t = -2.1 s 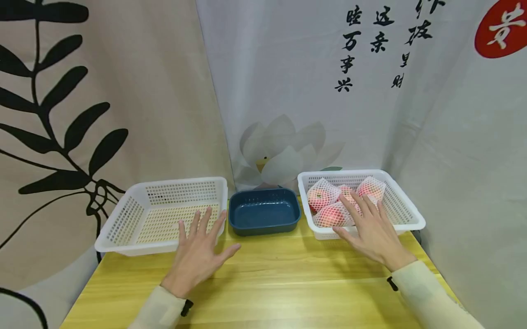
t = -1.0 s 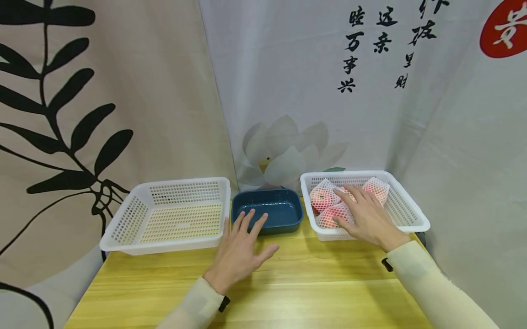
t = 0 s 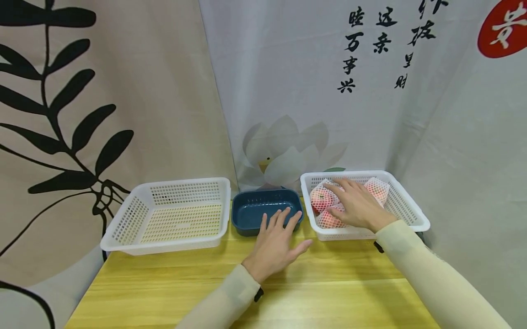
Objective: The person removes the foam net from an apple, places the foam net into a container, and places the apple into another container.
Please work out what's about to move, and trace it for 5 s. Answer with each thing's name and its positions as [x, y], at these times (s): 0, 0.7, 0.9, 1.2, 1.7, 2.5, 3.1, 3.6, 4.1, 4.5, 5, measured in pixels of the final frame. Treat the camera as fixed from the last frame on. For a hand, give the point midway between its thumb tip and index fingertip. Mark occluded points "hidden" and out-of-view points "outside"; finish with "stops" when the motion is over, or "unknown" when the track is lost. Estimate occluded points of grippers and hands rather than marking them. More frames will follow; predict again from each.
left hand: [301, 225] [311, 220] [314, 219] [315, 217] stops
right hand: [321, 196] [314, 195] [311, 194] [309, 195] [308, 199] [306, 202] [307, 202] [308, 203] [308, 203] [309, 199] [306, 193]

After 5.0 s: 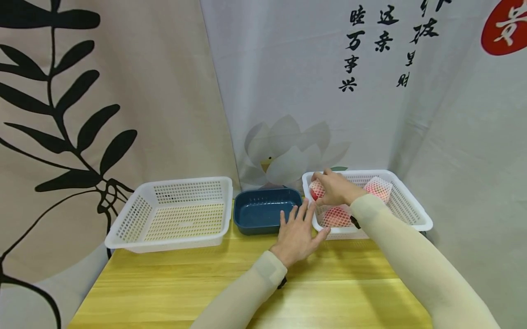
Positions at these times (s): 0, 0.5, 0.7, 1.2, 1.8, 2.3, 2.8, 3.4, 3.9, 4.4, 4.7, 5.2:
red apple: [320, 189] [322, 191] [323, 192] [323, 197] [322, 203] [317, 207] [310, 213] [298, 231] [291, 247] [285, 259] stops
white foam net: [318, 189] [321, 190] [323, 192] [323, 196] [322, 202] [318, 206] [310, 212] [299, 230] [292, 246] [286, 258] stops
left hand: [316, 214] [316, 214] [316, 214] [312, 216] [303, 221] [294, 224] [287, 228] [272, 234] [261, 240] [254, 247] [255, 249] [255, 253]
right hand: [308, 192] [310, 192] [312, 194] [313, 198] [311, 203] [308, 208] [301, 215] [289, 232] [283, 248] [276, 260] [275, 257] [277, 253]

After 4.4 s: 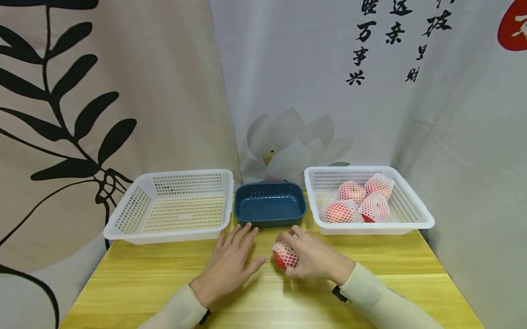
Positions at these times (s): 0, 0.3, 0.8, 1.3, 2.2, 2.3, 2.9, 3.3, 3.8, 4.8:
left hand: [255, 242] [256, 244] [256, 248] [261, 250] [266, 252] [267, 251] [267, 250] [269, 247] [270, 246] [276, 252]

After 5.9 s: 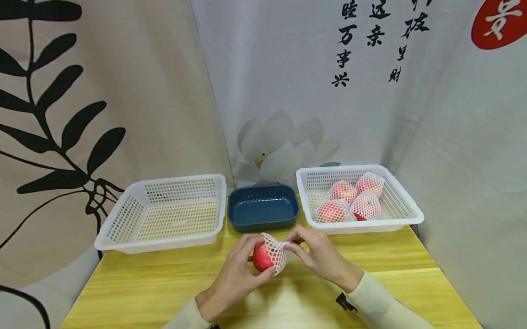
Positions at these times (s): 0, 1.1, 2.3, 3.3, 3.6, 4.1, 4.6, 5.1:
red apple: [267, 256] [266, 262] [253, 251] [248, 257] stops
white foam net: [275, 253] [275, 259] [283, 231] [262, 197] [259, 196] [265, 206] [267, 209] [273, 209]
left hand: [267, 255] [269, 259] [254, 246] [253, 253] stops
right hand: [280, 247] [275, 247] [282, 221] [267, 197] [264, 198] [266, 209] [264, 217] [265, 214]

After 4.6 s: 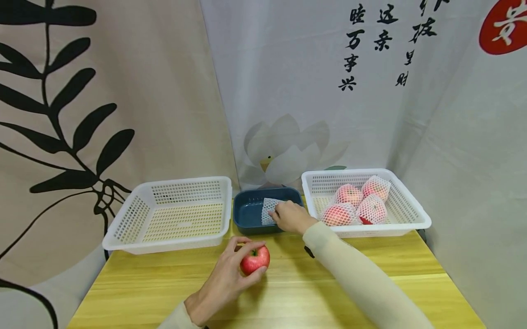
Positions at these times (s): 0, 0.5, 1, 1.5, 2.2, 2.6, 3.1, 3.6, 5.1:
red apple: [255, 259] [256, 257] [254, 251] [248, 242] [223, 235] [201, 224] [182, 209] [175, 204] [164, 206]
left hand: [261, 256] [260, 255] [257, 249] [251, 239] [226, 230] [204, 220] [184, 204] [177, 198] [166, 203]
right hand: [269, 219] [271, 217] [274, 219] [285, 225] [296, 225] [301, 221] [309, 218] [315, 219] [324, 216]

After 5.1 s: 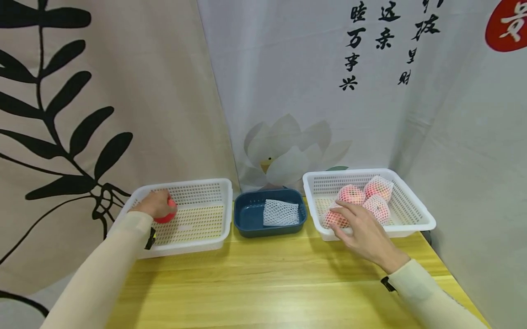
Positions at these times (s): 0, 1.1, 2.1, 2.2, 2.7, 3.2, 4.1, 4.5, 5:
red apple: [164, 209] [167, 219] stops
left hand: [166, 206] [175, 205] [206, 205] [211, 207] [235, 218] [266, 223] [298, 223] [305, 218] [311, 215]
right hand: [326, 218] [335, 212] [339, 205] [338, 204] [338, 200] [341, 196] [327, 198] [325, 210] [327, 218]

